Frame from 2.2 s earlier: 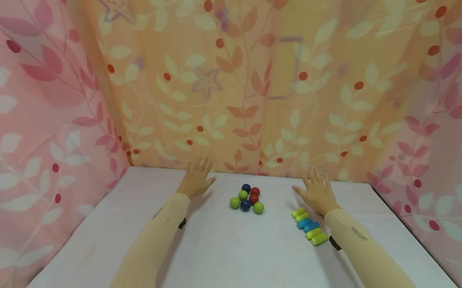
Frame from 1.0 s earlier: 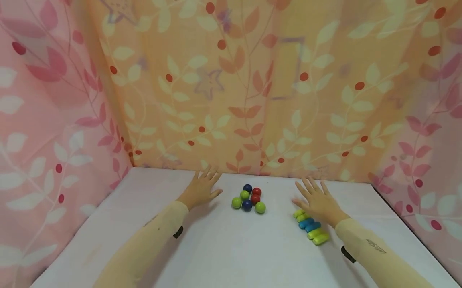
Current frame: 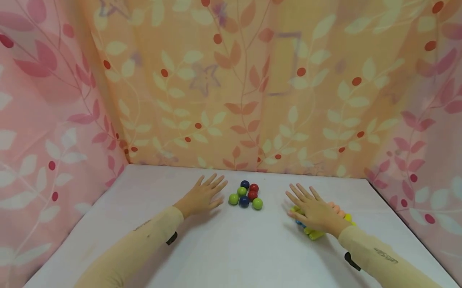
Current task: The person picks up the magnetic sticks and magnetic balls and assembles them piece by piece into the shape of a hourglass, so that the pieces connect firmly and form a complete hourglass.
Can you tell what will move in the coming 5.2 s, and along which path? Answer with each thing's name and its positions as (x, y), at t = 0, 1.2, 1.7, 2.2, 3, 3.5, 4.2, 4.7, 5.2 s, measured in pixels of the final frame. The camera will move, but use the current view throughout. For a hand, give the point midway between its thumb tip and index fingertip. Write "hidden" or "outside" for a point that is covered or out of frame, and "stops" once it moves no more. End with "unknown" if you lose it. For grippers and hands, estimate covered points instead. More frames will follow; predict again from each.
curved peach magnetic stick: (330, 205) (330, 205) (330, 205) (330, 205) (330, 205) (330, 205) (321, 204) (320, 200) (321, 192)
left hand: (223, 192) (229, 192) (228, 190) (230, 191) (231, 197) (234, 198) (232, 200) (230, 201) (228, 197)
right hand: (287, 204) (302, 201) (312, 201) (326, 199) (332, 203) (332, 205) (328, 203) (327, 204) (325, 196)

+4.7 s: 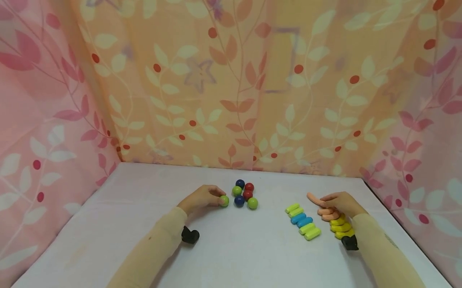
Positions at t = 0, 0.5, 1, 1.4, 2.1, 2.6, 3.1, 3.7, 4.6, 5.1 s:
green magnetic ball: (224, 201) (224, 198) (225, 206) (222, 208) (222, 212) (225, 214) (225, 216) (227, 215) (228, 212) (230, 210)
curved peach magnetic stick: (316, 201) (317, 192) (283, 205) (263, 217) (241, 227) stops
left hand: (225, 201) (223, 196) (223, 203) (221, 206) (220, 211) (222, 212) (224, 214) (226, 214) (228, 215) (230, 215)
right hand: (323, 204) (321, 196) (288, 209) (267, 222) (247, 231) stops

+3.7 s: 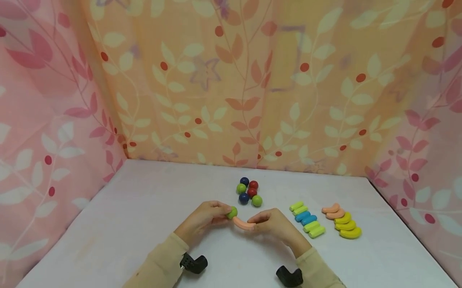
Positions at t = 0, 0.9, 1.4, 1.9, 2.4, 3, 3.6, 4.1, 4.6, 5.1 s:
curved peach magnetic stick: (331, 210) (331, 210) (331, 210) (331, 210) (331, 210) (331, 210) (331, 210) (329, 206) (324, 203) (321, 203)
right hand: (248, 227) (247, 228) (248, 226) (279, 206) (317, 196) (334, 200) (337, 206) (332, 203) (330, 201) (324, 203)

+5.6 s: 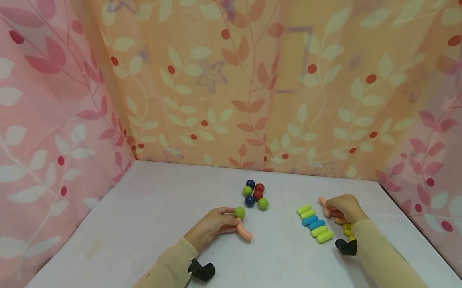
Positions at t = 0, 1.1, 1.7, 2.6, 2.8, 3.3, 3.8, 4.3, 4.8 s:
green magnetic ball: (240, 213) (241, 216) (242, 216) (242, 216) (241, 217) (239, 220) (239, 221) (239, 225) (237, 229)
curved peach magnetic stick: (243, 232) (241, 236) (241, 236) (240, 236) (241, 237) (243, 243) (241, 243) (241, 248) (240, 250)
curved peach magnetic stick: (326, 206) (271, 204) (258, 205) (253, 209) (253, 209) (249, 209) (249, 211) (248, 215) (244, 218)
left hand: (238, 217) (239, 219) (240, 219) (241, 220) (240, 222) (239, 227) (238, 228) (236, 232) (239, 224)
right hand: (331, 206) (272, 205) (260, 205) (254, 208) (253, 208) (249, 208) (251, 210) (249, 213) (246, 215)

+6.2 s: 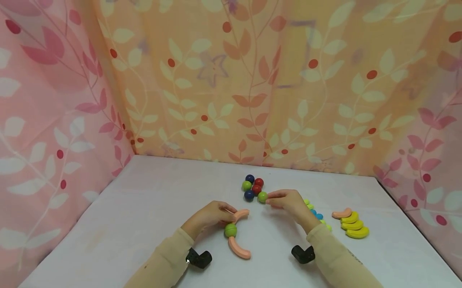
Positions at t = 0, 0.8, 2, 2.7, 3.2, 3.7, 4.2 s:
curved peach magnetic stick: (238, 250) (239, 250) (244, 250) (245, 249) stops
green magnetic ball: (262, 197) (262, 197) (264, 207) (256, 210) (253, 211) stops
right hand: (266, 199) (264, 197) (261, 206) (252, 210) (250, 210) (251, 209) (286, 193)

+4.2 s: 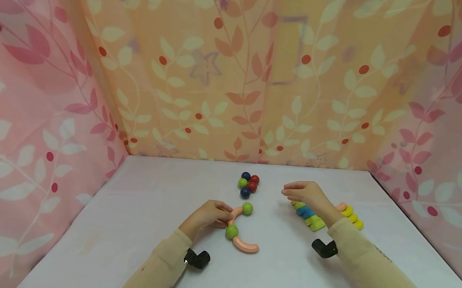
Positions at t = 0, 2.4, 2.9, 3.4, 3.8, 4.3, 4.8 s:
curved peach magnetic stick: (341, 207) (329, 199) (325, 197) (321, 195) (304, 196) (276, 211) (267, 215)
right hand: (282, 190) (334, 194) (328, 197) (327, 196) (306, 197) (277, 213) (267, 216)

